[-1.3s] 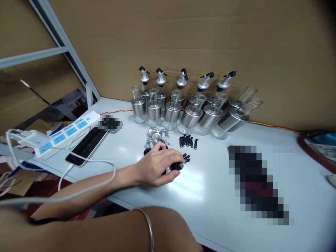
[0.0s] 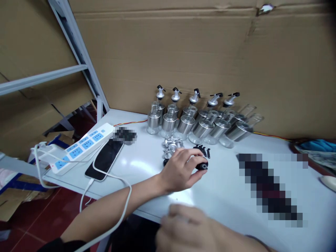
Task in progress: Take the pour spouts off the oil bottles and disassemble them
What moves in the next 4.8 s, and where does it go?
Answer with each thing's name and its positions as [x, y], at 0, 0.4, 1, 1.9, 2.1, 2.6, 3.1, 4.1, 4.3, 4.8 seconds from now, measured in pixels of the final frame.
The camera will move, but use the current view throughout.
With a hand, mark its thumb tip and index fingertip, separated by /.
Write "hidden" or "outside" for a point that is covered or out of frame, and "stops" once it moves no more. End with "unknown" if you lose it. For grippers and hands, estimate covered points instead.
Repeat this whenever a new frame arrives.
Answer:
black round spout stopper: [202, 166] [202, 168] [194, 158] [198, 158] [200, 159] [199, 162] [198, 165] [204, 161] [205, 163] [208, 168]
white cable: [126, 206] [116, 202] [131, 196] stops
left hand: [204, 170]/[205, 161] [206, 171]/[204, 166] [197, 162]/[195, 157] [202, 165]/[201, 151] [203, 164]/[199, 153] [203, 171]/[200, 157] [197, 172]/[197, 164] [212, 178]/[200, 156] [211, 176]/[193, 160] [213, 178]/[198, 169]
right hand: [165, 231]/[161, 231] [113, 169]/[109, 163] [183, 153]/[179, 149] [198, 153]/[202, 161] [200, 151]/[203, 164] [199, 152]/[202, 168] [199, 157]/[204, 173] [206, 151]/[210, 169] [197, 151]/[204, 169] [201, 155]/[206, 173]

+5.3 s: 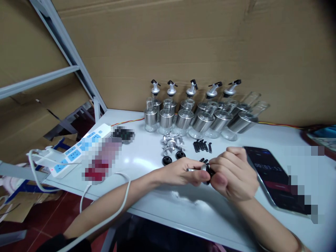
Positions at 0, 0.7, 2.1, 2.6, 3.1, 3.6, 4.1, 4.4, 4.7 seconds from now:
silver pour spout body: [200, 169] [190, 149] [194, 158] [199, 165] [208, 157] [211, 162] [211, 168] [196, 147] [190, 143]
black round spout stopper: [209, 170] [195, 149] hidden hidden [215, 162] [220, 163] [225, 168] [205, 147] [198, 145]
left hand: [212, 176]/[197, 181] [197, 153]/[194, 143] [205, 170]/[196, 150] [216, 180]/[200, 154] [216, 164]/[200, 155] [210, 155]/[197, 175] [214, 160]/[199, 181] [199, 153]/[189, 153] [192, 147]/[180, 147]
right hand: [217, 173]/[213, 176] [196, 149]/[196, 149] [196, 144]/[199, 157] [200, 144]/[200, 160] [214, 141]/[216, 159] [219, 147]/[225, 167] [232, 167]/[221, 168] [209, 143]/[206, 144] [201, 144]/[200, 143]

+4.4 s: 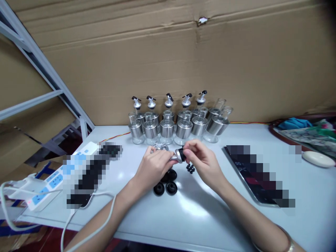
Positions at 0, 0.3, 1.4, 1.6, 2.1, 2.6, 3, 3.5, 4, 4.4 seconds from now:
silver pour spout body: [176, 155] [171, 152] [151, 139] [151, 142] [152, 146] hidden hidden hidden hidden hidden
black round spout stopper: [182, 155] [176, 153] [179, 154] [178, 165] [178, 169] [176, 168] [176, 168] [178, 172] stops
left hand: [178, 161]/[172, 162] [171, 156]/[163, 157] [149, 139]/[149, 140] [148, 143]/[149, 142] [145, 154]/[151, 145] [152, 165]/[156, 146] [154, 158]/[156, 145] [153, 156]/[156, 146] [152, 156]/[158, 149] [157, 154]/[161, 152]
right hand: [184, 150]/[184, 151] [178, 152]/[179, 151] [181, 156]/[180, 153] [176, 164]/[178, 164] [185, 165]/[175, 167] [172, 163]/[170, 159] [175, 161]/[167, 158] [181, 166]/[174, 169] [182, 164]/[169, 163] [182, 163]/[172, 162]

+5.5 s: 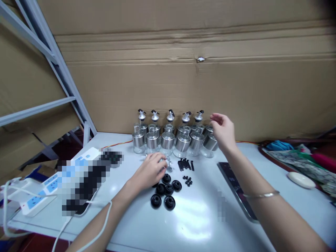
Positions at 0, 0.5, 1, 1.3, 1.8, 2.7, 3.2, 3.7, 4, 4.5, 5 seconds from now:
glass oil bottle with steel sleeve: [197, 130] [198, 127] [205, 158] [189, 176] [192, 180] [198, 181] [202, 180] [203, 182] [202, 180] [215, 169] [207, 153]
silver pour spout with black stopper: [199, 117] [205, 110] [216, 140] [184, 173] [181, 177] [178, 179] [178, 176] [178, 179] [178, 177] [173, 171] [172, 168]
black spout lever: [201, 112] [208, 104] [223, 132] [180, 169] [175, 176] [172, 177] [171, 175] [170, 176] [170, 179] [165, 171] [164, 169]
left hand: [165, 169]/[167, 170] [164, 166]/[167, 165] [165, 162]/[161, 145] [181, 187]/[180, 163] [177, 179]/[175, 173] [180, 182]/[169, 177] [180, 179]/[169, 175] [179, 182]/[171, 175] [179, 183]/[171, 175] [174, 174]/[166, 171] [171, 170]/[165, 169]
right hand: [212, 121]/[211, 114] [201, 110]/[205, 109] [215, 149]/[208, 139] [185, 181]/[179, 168] [178, 183]/[182, 164] [172, 185]/[174, 168] [177, 183]/[175, 173] [174, 188]/[176, 172] [174, 186]/[177, 168] [220, 155]/[228, 147] [215, 152]/[215, 150]

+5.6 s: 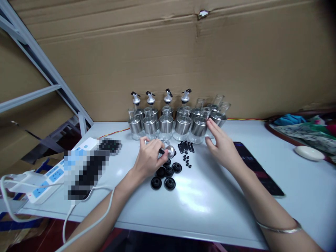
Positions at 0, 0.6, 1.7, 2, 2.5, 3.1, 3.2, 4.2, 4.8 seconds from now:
black spout lever: [162, 151] [187, 145] [200, 149] [196, 148] [191, 148] [190, 145] stops
left hand: [167, 148]/[163, 152] [165, 153]/[164, 155] [170, 151]/[162, 155] stops
right hand: [207, 136]/[205, 121] [188, 146]/[184, 140] [203, 145]/[198, 142] [202, 149]/[194, 149] [195, 149]/[186, 148] [190, 155]/[186, 156] [191, 154]/[186, 156] [189, 150]/[187, 156] [194, 154]/[185, 154]

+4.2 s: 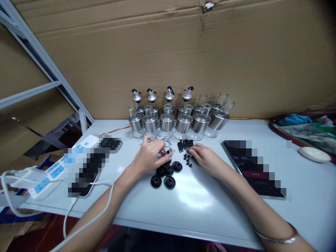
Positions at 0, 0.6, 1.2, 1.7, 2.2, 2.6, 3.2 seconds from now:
right hand: [189, 149]/[188, 155] [195, 153]/[185, 153] [198, 156]/[186, 159] [186, 158]/[183, 161] [189, 163]/[185, 162] [190, 167]/[187, 162] [198, 152]/[184, 148]

